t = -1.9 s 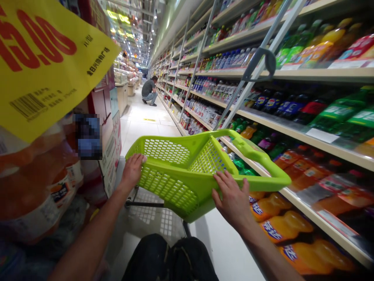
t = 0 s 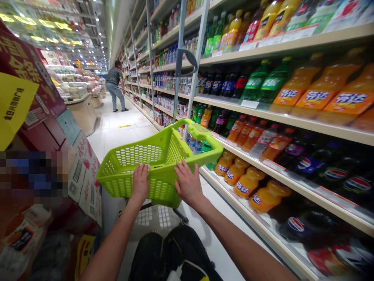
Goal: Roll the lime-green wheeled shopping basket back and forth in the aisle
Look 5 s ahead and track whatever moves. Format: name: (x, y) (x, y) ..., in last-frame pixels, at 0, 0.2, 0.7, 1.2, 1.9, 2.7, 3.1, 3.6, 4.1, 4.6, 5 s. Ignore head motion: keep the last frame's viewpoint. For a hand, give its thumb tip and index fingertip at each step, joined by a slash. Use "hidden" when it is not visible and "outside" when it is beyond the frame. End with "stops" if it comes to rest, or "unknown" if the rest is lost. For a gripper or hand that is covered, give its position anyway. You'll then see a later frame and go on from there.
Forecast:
small crumpled white wipe: (147, 168) (144, 168) (158, 165) (159, 164) (157, 162) (179, 160) (174, 164) (169, 163) (202, 152) (193, 153) (181, 170)
left hand: (143, 178)/(148, 166) (141, 178)/(145, 166) (153, 174)/(157, 163) (155, 174)/(158, 162) (153, 172)/(157, 160) (176, 170)/(176, 155) (176, 173)/(171, 155) (167, 180)/(166, 162) stops
right hand: (176, 179)/(172, 168) (181, 174)/(178, 162) (180, 176)/(178, 161) (177, 177)/(172, 164) (182, 176)/(177, 163) (185, 173)/(179, 160) (174, 169)/(174, 156) (173, 171)/(167, 164) (209, 163)/(199, 154) (199, 165)/(191, 159) (187, 183)/(180, 180)

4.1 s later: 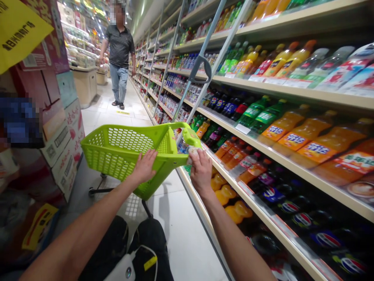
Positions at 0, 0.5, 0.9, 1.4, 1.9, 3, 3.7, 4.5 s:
lime-green wheeled shopping basket: (140, 154) (141, 155) (142, 154) (142, 155) (143, 155) (144, 156) (147, 158) (147, 157)
small crumpled white wipe: (192, 152) (184, 151) (167, 163) (176, 157) (174, 162) (165, 166) (157, 173) (154, 167)
left hand: (154, 169)/(157, 152) (152, 169)/(157, 152) (153, 170)/(158, 152) (153, 170)/(157, 152) (145, 171)/(145, 152) (141, 173)/(140, 154) (144, 176)/(146, 157) (138, 173)/(141, 155)
right hand: (194, 164)/(189, 153) (185, 162)/(180, 156) (169, 177)/(163, 172) (178, 170)/(172, 163) (176, 175)/(170, 168) (169, 178)/(162, 171) (160, 183)/(153, 177) (156, 178)/(150, 172)

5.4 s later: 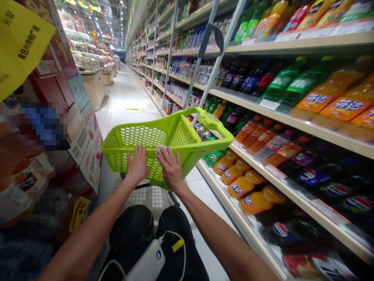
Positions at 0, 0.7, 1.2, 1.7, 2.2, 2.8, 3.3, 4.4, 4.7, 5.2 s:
small crumpled white wipe: (160, 150) (149, 156) (144, 156) (132, 150) (121, 162) (109, 167) (112, 168) (129, 158) (125, 156) (136, 157)
left hand: (147, 165)/(145, 148) (144, 166)/(142, 149) (130, 168)/(131, 150) (122, 167)/(122, 150) (100, 164)/(107, 151) (95, 167)/(102, 150) (94, 169)/(103, 153) (101, 172)/(108, 155) (104, 170)/(111, 154) (115, 169)/(120, 151)
right hand: (163, 163)/(156, 156) (153, 167)/(146, 161) (147, 168)/(140, 162) (135, 163)/(128, 157) (124, 174)/(118, 169) (112, 178)/(106, 174) (112, 178)/(108, 175) (134, 170)/(126, 163) (128, 169)/(121, 162) (139, 170)/(133, 163)

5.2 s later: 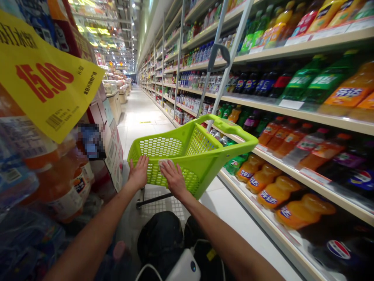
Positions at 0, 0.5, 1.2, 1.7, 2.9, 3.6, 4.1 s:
small crumpled white wipe: (162, 163) (166, 171) (175, 170) (183, 162) (196, 166) (201, 167) (215, 157)
left hand: (144, 174)/(147, 158) (150, 174)/(154, 158) (157, 175)/(161, 159) (169, 173)/(174, 158) (184, 172)/(187, 156) (192, 172)/(195, 156) unknown
right hand: (166, 175)/(160, 168) (170, 182)/(163, 177) (178, 182)/(172, 176) (186, 173)/(179, 165) (201, 177)/(194, 170) (205, 177)/(198, 171) (218, 170)/(212, 162)

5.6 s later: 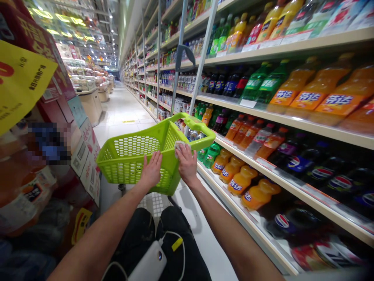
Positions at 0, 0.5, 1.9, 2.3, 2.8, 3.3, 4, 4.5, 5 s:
lime-green wheeled shopping basket: (151, 155) (152, 155) (153, 154) (152, 153) (152, 153) (152, 153) (154, 153) (157, 150) (159, 151)
small crumpled white wipe: (179, 145) (184, 139) (173, 148) (174, 150) (166, 154) (150, 157) (146, 158) (148, 162) (145, 164)
left hand: (157, 171)/(162, 155) (148, 171)/(150, 155) (171, 148)/(171, 146) (173, 151)/(175, 147) (163, 156)/(165, 148) (148, 158)/(151, 152) (143, 160)/(147, 154) (145, 164)/(151, 158) (142, 165)/(146, 161)
right hand: (181, 158)/(174, 150) (185, 147)/(180, 139) (179, 140)/(178, 133) (177, 141)/(177, 137) (174, 148)/(173, 145) (174, 150)/(172, 146) (172, 148)/(170, 143) (165, 159)/(162, 151) (159, 169)/(156, 157)

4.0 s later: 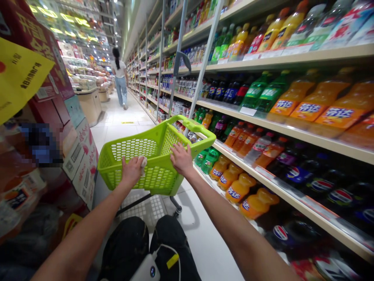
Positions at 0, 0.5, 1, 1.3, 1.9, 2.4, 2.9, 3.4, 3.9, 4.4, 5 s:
lime-green wheeled shopping basket: (152, 158) (155, 155) (157, 156) (156, 156) (153, 162) (152, 165) (158, 164) (159, 167) (160, 169) (157, 166) (157, 165)
small crumpled white wipe: (143, 163) (145, 168) (142, 170) (137, 172) (127, 182) (136, 185) (148, 193) (150, 196) (162, 198) (148, 194) (157, 195)
left hand: (140, 165)/(145, 159) (142, 170)/(148, 164) (139, 171)/(143, 166) (132, 174)/(137, 168) (123, 185)/(129, 178) (131, 190)/(136, 182) (141, 199)/(153, 190) (145, 199)/(152, 193) (157, 203)/(165, 195) (142, 198)/(152, 191) (150, 200)/(159, 193)
right hand: (170, 154)/(169, 148) (163, 165)/(161, 157) (156, 175)/(154, 163) (150, 177)/(149, 165) (141, 187)/(145, 173) (142, 188)/(148, 177) (157, 185)/(158, 174) (161, 191)/(164, 179) (169, 193)/(171, 182) (169, 200)/(171, 185) (169, 202)/(172, 187)

